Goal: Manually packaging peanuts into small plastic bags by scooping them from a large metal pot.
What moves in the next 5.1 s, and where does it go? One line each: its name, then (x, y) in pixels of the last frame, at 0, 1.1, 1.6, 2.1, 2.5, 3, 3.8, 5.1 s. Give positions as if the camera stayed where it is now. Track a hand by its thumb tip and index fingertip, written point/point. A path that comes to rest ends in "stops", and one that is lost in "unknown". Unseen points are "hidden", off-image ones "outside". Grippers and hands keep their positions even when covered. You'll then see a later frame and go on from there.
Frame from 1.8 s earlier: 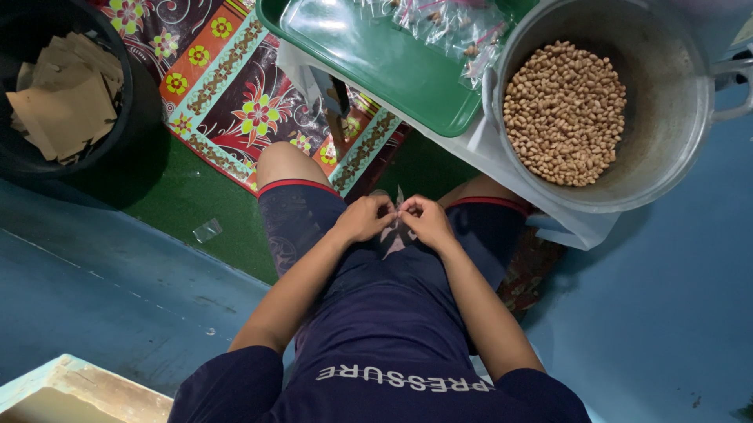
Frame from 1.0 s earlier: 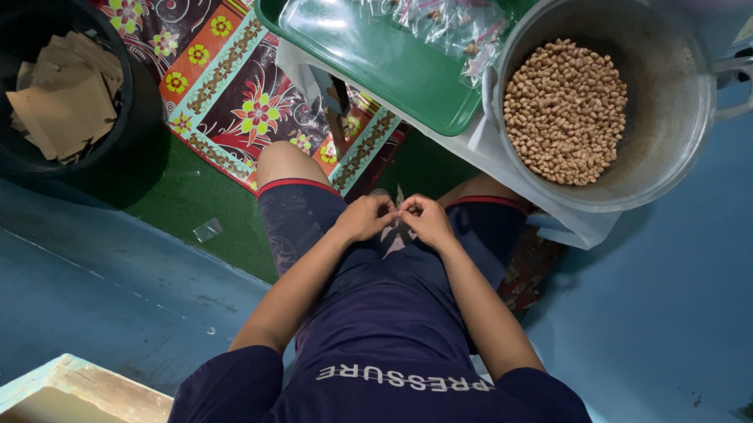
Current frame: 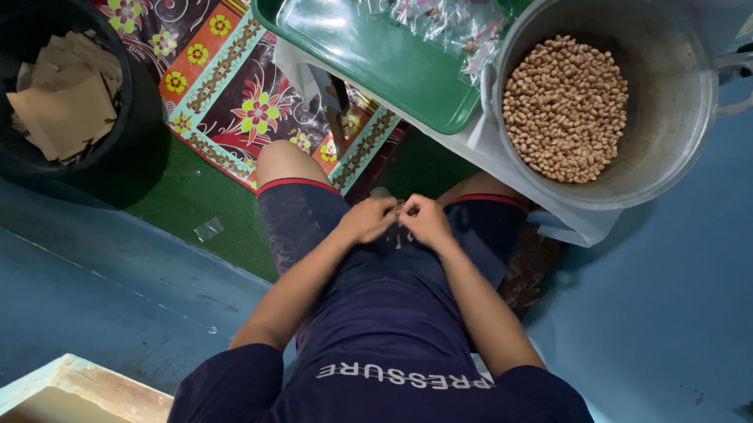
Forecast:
small empty clear zip bag: (398, 215) (501, 258) (606, 112) (651, 107) (648, 162) (632, 176) (639, 189) (633, 189)
left hand: (395, 212)/(394, 216) (389, 236)/(389, 228) outside outside outside outside outside outside
right hand: (398, 216)/(404, 213) (550, 245)/(561, 230) (654, 118)/(665, 92) (698, 119)/(709, 103) (711, 156)/(722, 152) (685, 165)/(693, 163) (701, 184)/(705, 181) (691, 184)/(696, 182)

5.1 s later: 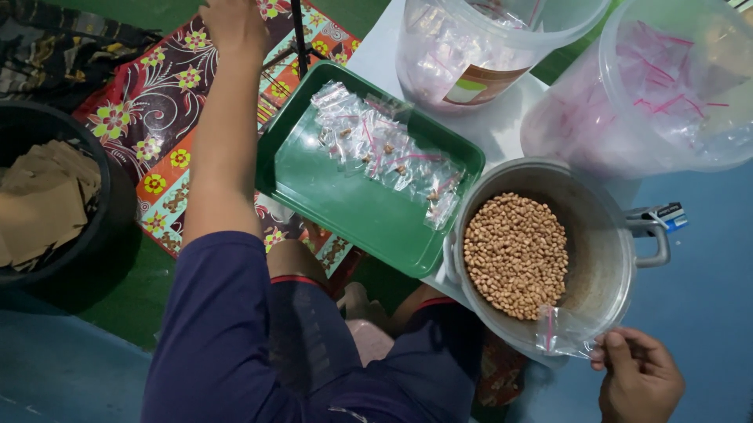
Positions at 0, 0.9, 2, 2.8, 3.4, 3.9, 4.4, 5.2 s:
small empty clear zip bag: (569, 333) (572, 307) hidden hidden hidden hidden hidden hidden
small clear zip bag with a few peanuts: hidden hidden hidden hidden (368, 175) (364, 220) (352, 295) (365, 323)
left hand: (273, 12)/(255, 8) (285, 55)/(243, 3) (304, 348)/(301, 330) (391, 229)/(391, 178) (377, 202)/(370, 200) (349, 210)/(354, 196) (340, 275)/(350, 267) (351, 319)/(355, 309)
right hand: (615, 336)/(619, 334) (622, 321)/(627, 315) unknown

